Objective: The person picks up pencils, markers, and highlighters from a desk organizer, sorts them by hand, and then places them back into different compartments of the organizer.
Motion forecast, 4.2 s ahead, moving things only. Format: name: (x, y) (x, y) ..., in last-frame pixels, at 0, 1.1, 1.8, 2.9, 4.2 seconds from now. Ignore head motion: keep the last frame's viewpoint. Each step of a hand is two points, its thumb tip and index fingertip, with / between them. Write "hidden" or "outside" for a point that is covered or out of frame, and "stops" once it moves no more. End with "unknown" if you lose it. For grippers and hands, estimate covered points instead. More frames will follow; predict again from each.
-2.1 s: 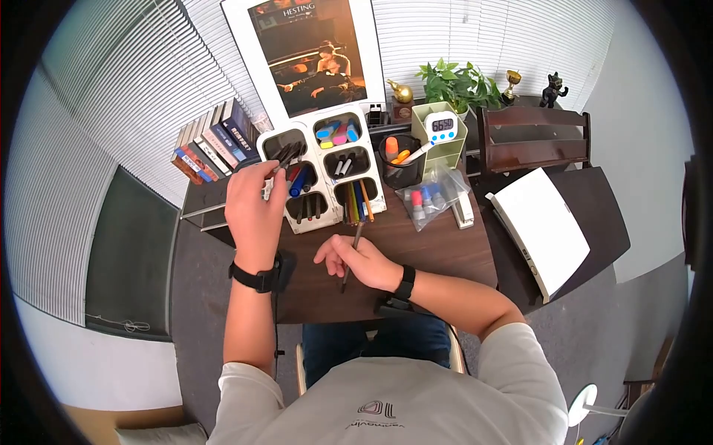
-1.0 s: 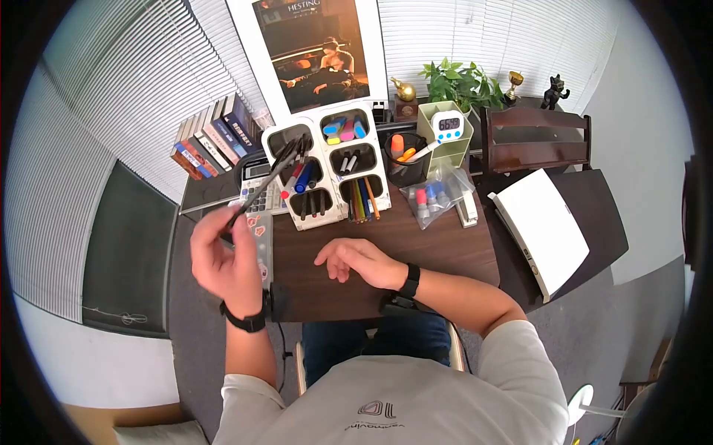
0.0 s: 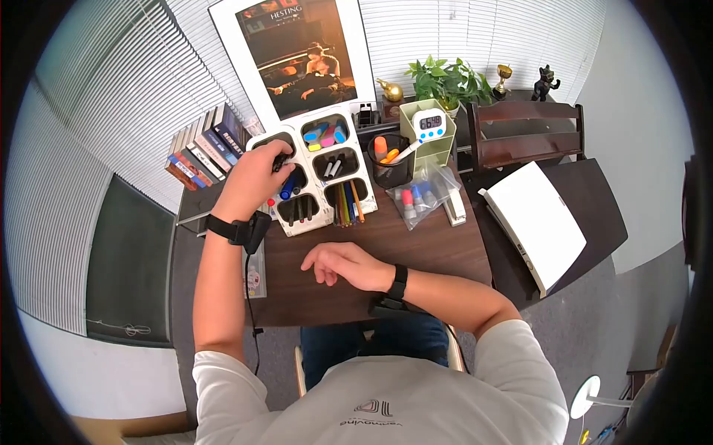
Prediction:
black marker: hidden hidden (296, 257) (275, 203) (284, 183)
blue marker: (287, 187) hidden (306, 253) (321, 255) (289, 255)
white marker with green cap: hidden hidden (314, 256) (325, 244) (324, 247)
white marker with red cap: hidden hidden (319, 266) (334, 253) (337, 256)
left hand: (291, 166)/(287, 151) (298, 198)/(300, 176) (285, 278)/(291, 267) (273, 218)/(265, 204) (267, 276)/(261, 266)
right hand: (319, 253)/(307, 269) (318, 252)/(308, 268) (306, 279)/(299, 257) (313, 254)/(307, 254) (313, 256)/(306, 262)

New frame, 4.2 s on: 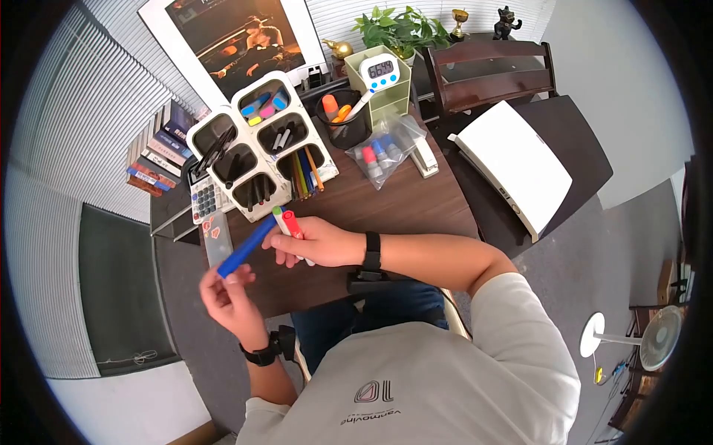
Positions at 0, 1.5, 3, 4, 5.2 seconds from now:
blue marker: (248, 245) (236, 170) stops
white marker with green cap: (285, 227) (291, 228) (244, 166) hidden hidden
white marker with red cap: (297, 236) (302, 232) (229, 229) (248, 165) (248, 165)
white pen with black cap: (285, 137) (285, 137) (285, 137) (285, 137) (283, 246)
left hand: (232, 272)/(224, 262) (283, 266)/(281, 261) (222, 262)/(216, 253) (257, 245)/(267, 256) (307, 258)/(282, 231)
right hand: (274, 240)/(270, 247) (275, 230)/(270, 249) (276, 242)/(268, 255) (278, 255)/(270, 260) (261, 233)/(268, 219)

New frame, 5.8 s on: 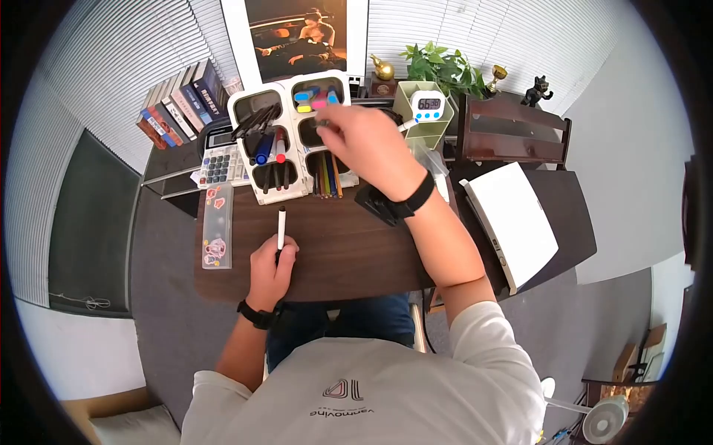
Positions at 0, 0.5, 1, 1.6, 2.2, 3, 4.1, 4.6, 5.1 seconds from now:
white pen with black cap: (281, 231) (280, 245) (326, 147) (318, 132) stops
blue highlighter: hidden hidden hidden hidden (287, 240) (344, 266) (350, 262) (325, 258) (331, 254)
blue highlighter: hidden hidden hidden hidden (285, 241) (320, 237) (258, 233) (304, 248) (277, 237)
yellow highlighter: (303, 108) (303, 108) (303, 108) (306, 109) (280, 250) (321, 252) (272, 234) (315, 240) (325, 236)
pink highlighter: (319, 103) (319, 103) (319, 103) hidden hidden (307, 257) (247, 228) (291, 239) (258, 229)
left hand: (291, 245)/(293, 248) (294, 250)/(290, 245) (299, 246)/(297, 241) (295, 243)/(293, 242) (299, 249)/(312, 235) (326, 263)/(321, 230) (263, 235)/(277, 225) (315, 261)/(316, 254) (276, 232)/(289, 212)
right hand: (324, 132)/(325, 119) (285, 247)/(287, 236) (334, 142)/(332, 130) (309, 117)/(294, 98) (316, 294)/(314, 280) (324, 269)/(333, 236) (343, 265)/(351, 226) (323, 270)/(328, 236) (318, 269)/(326, 255)

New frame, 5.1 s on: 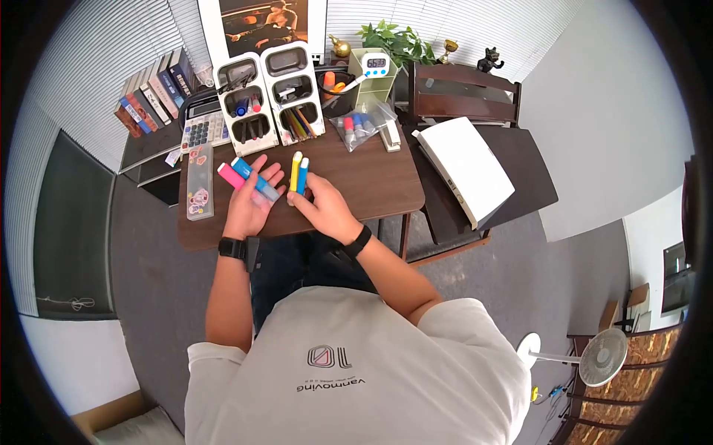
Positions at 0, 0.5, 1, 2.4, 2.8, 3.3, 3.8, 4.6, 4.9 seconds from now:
blue highlighter: (302, 178) (288, 166) (311, 53) (275, 64) (282, 31) stops
blue highlighter: (254, 178) (259, 179) (230, 177) (216, 147) (210, 166) (253, 177) (245, 181) (298, 77) (285, 67)
yellow highlighter: (295, 172) (271, 181) (254, 180) (234, 156) (235, 170) (306, 85) (278, 63) (273, 59) (273, 59)
pink highlighter: (236, 180) (248, 192) (225, 193) (212, 160) (205, 183) (239, 182) (232, 184) (236, 186) (241, 185)
left hand: (254, 171)/(264, 157) (277, 185)/(279, 169) (242, 174)/(248, 164) (229, 146)/(230, 137) (225, 161)/(231, 152) (254, 172)/(267, 173) (244, 175)/(259, 177) (242, 176)/(267, 182) (237, 174)/(258, 180)
right hand: (291, 196)/(297, 186) (292, 198)/(295, 177) (327, 82)/(328, 59) (277, 79)/(280, 62) (267, 105)/(270, 83) (317, 96)/(319, 76) (277, 65)/(276, 51) (303, 98)/(312, 75) (285, 72)/(297, 59)

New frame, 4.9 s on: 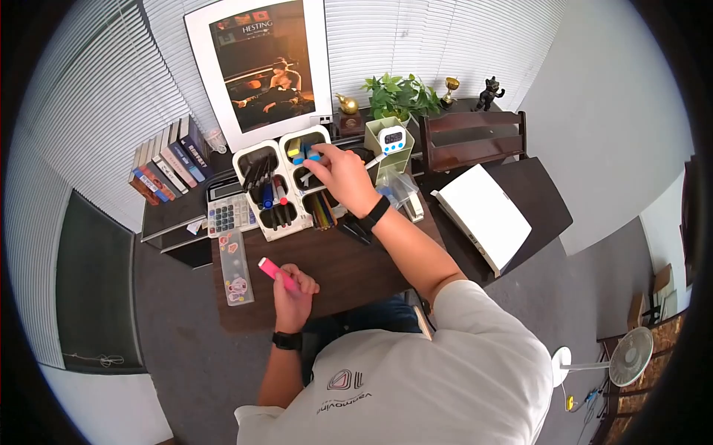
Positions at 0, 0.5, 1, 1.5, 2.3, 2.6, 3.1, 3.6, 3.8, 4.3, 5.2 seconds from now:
pink highlighter: (278, 275) (280, 267) (292, 272) (316, 149) (303, 147) stops
bunch of colored pencils: (321, 211) (321, 211) (321, 211) (321, 211) (321, 211) (322, 212) (322, 280) (320, 272) (323, 272) (297, 263) (301, 267)
left hand: (276, 269)/(296, 273) (274, 267)/(297, 268) (280, 269)/(309, 266) (278, 267)/(311, 266) (282, 265)/(306, 264) (276, 266)/(299, 262) (323, 274)/(324, 258) (335, 261)/(329, 256) (343, 261)/(333, 258) (313, 254)/(310, 255) (317, 264)/(315, 255)
right hand: (308, 166)/(317, 148) (309, 301)/(296, 285) (311, 295)/(300, 278) (319, 163)/(319, 143) (348, 207)/(326, 236) (323, 200)/(306, 215) (337, 305)/(340, 308) (331, 277)/(327, 257) (334, 283)/(331, 267) stops

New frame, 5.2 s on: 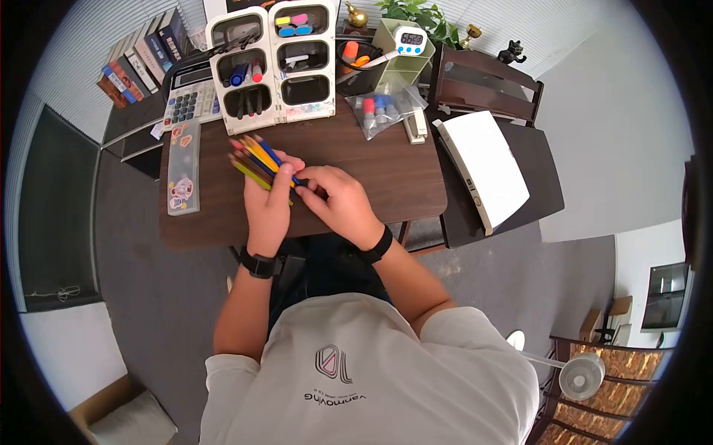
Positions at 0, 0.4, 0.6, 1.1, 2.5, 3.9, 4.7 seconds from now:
bunch of colored pencils: (263, 167) (282, 162) (254, 162) (243, 170) (249, 169) (251, 162) (245, 166)
blue pencil: (277, 160) (298, 152) (305, 138) (311, 96) (294, 103) stops
orange pencil: hidden hidden hidden hidden (257, 156) (302, 97) (298, 100)
left hand: (286, 164)/(285, 153) (303, 170)/(307, 157) (271, 161)/(275, 152) (249, 162)/(259, 155) (249, 162)/(264, 152) (250, 160)/(264, 142) (243, 161)/(260, 148)
right hand: (304, 191)/(304, 179) (308, 188)/(312, 181) (325, 171)/(324, 157) (317, 116)/(314, 105) (296, 193)/(290, 180) (311, 125)/(303, 110) (293, 197)/(276, 188)

